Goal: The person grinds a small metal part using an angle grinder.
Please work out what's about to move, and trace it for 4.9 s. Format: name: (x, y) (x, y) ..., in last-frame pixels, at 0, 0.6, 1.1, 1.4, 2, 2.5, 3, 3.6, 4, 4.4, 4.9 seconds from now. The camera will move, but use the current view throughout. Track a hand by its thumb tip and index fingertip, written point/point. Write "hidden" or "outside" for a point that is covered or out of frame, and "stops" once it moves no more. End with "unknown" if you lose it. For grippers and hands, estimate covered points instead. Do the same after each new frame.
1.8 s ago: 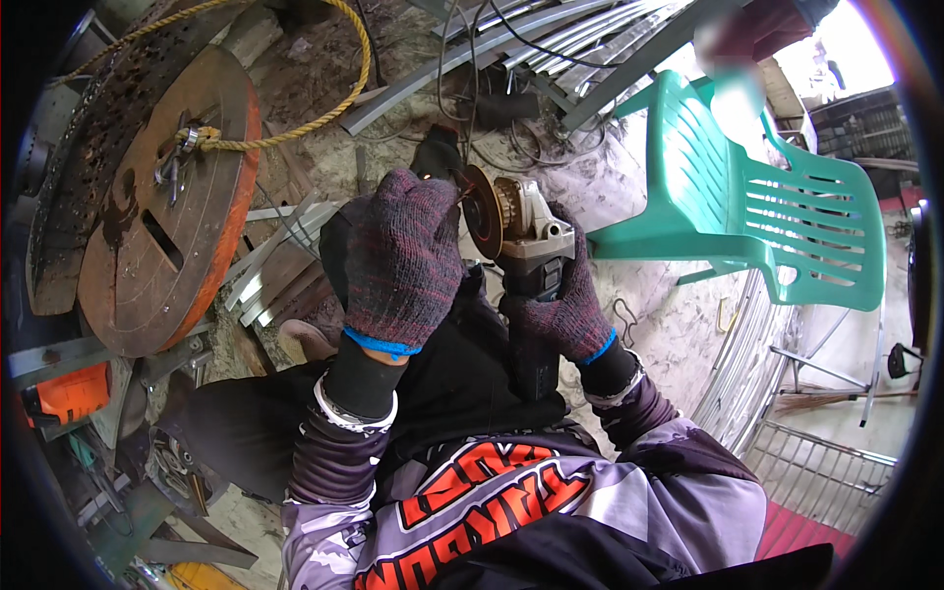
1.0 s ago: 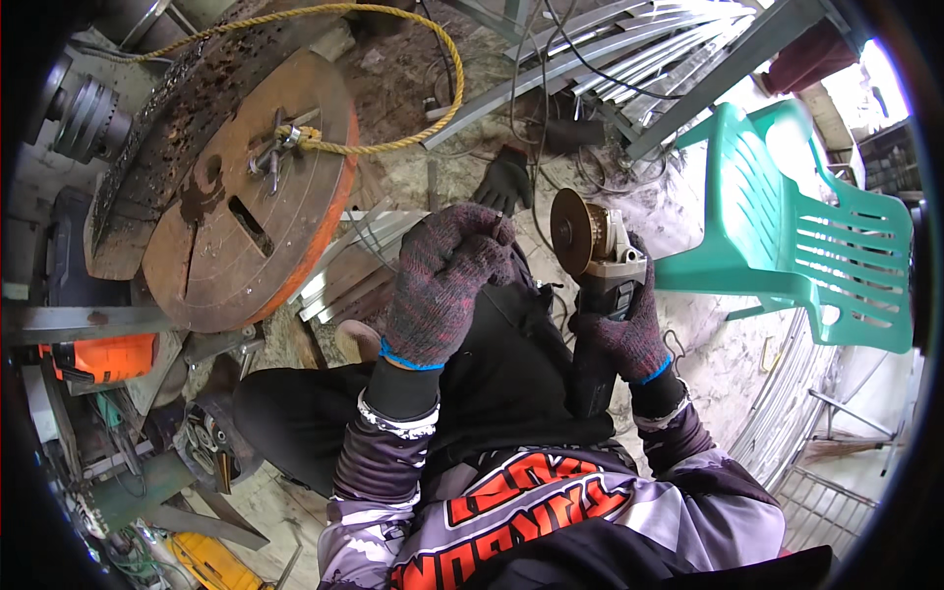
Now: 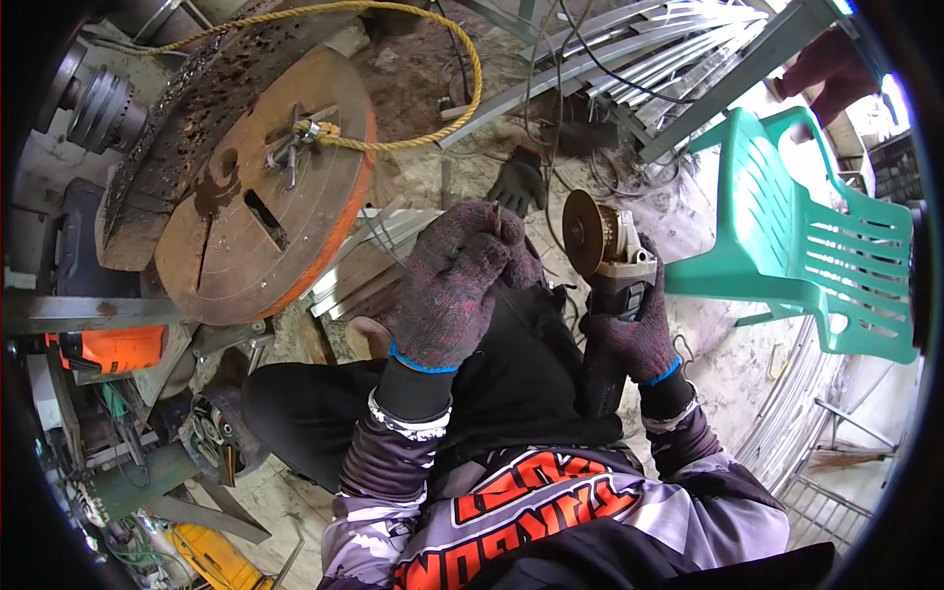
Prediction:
small thin metal bit: (499, 218) (498, 221) (500, 226) (512, 224) (515, 230) (523, 223) (519, 219) (519, 221) (530, 229) (540, 225) (551, 224)
left hand: (500, 245)/(511, 227) (493, 244)/(509, 228) (507, 246)/(515, 236) (510, 248)/(516, 220) (510, 252)/(513, 230) (513, 253)/(513, 227) (508, 245)/(511, 219) (513, 250)/(512, 231) (517, 249)/(515, 234) (522, 242)/(523, 227) (530, 236)/(531, 226)

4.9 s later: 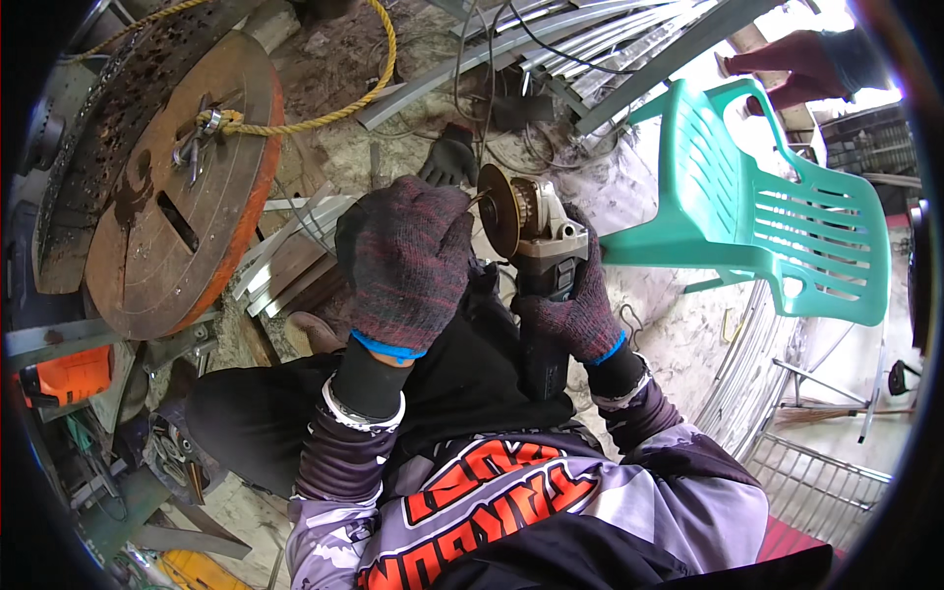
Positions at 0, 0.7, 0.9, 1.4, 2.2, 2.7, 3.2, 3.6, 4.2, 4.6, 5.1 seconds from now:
small thin metal bit: (475, 199) (475, 198) (473, 196) (472, 191) (470, 190) (426, 190) (408, 197) (405, 198) (410, 203) (420, 210) (424, 217)
left hand: (453, 213)/(453, 202) (461, 213)/(461, 199) (457, 211)/(458, 199) (452, 208)/(456, 194) (447, 206)/(452, 193) (416, 212)/(417, 199) (411, 225)/(420, 204) (405, 226)/(417, 203) (415, 238)/(409, 201) (432, 233)/(414, 213) (426, 235)/(411, 211)

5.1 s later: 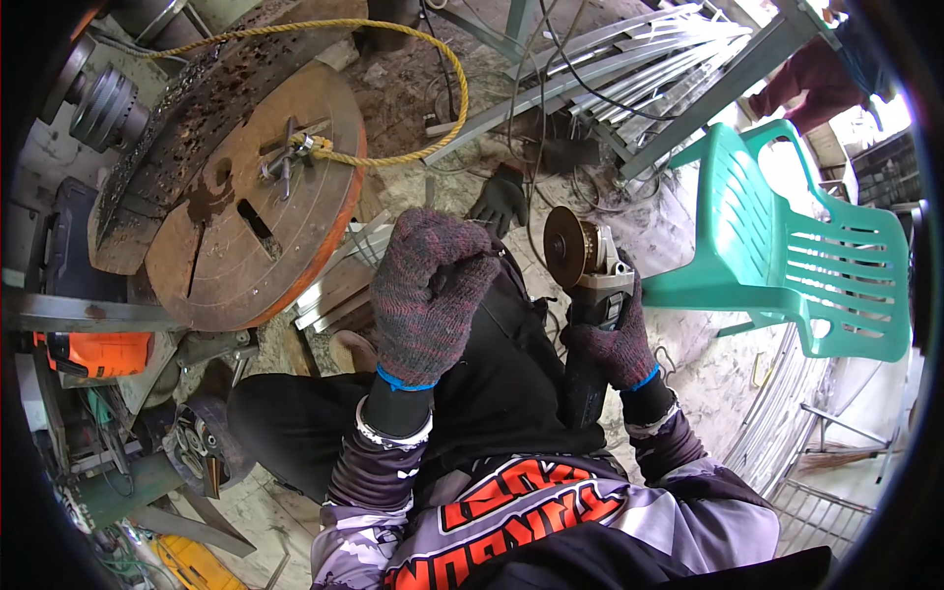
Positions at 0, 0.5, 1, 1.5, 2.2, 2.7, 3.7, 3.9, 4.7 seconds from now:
angle grinder: (596, 302) (598, 302) (599, 303) (597, 301) (599, 301) (599, 300) (602, 302) (605, 296) (575, 295)
left hand: (489, 266)/(480, 245) (486, 260)/(481, 244) (489, 259)/(486, 246) (488, 260)/(489, 243) (483, 258)/(487, 243) (483, 257)/(484, 248) (527, 298)/(536, 293) (600, 392)/(602, 382) (467, 345)/(467, 339)
right hand: (570, 335)/(605, 260) (571, 333)/(606, 263) (573, 333)/(605, 265) (571, 335)/(607, 260) (573, 334)/(610, 260) (573, 335)/(610, 259) (597, 320)/(603, 273) (623, 310)/(603, 279) (582, 275)/(566, 280)

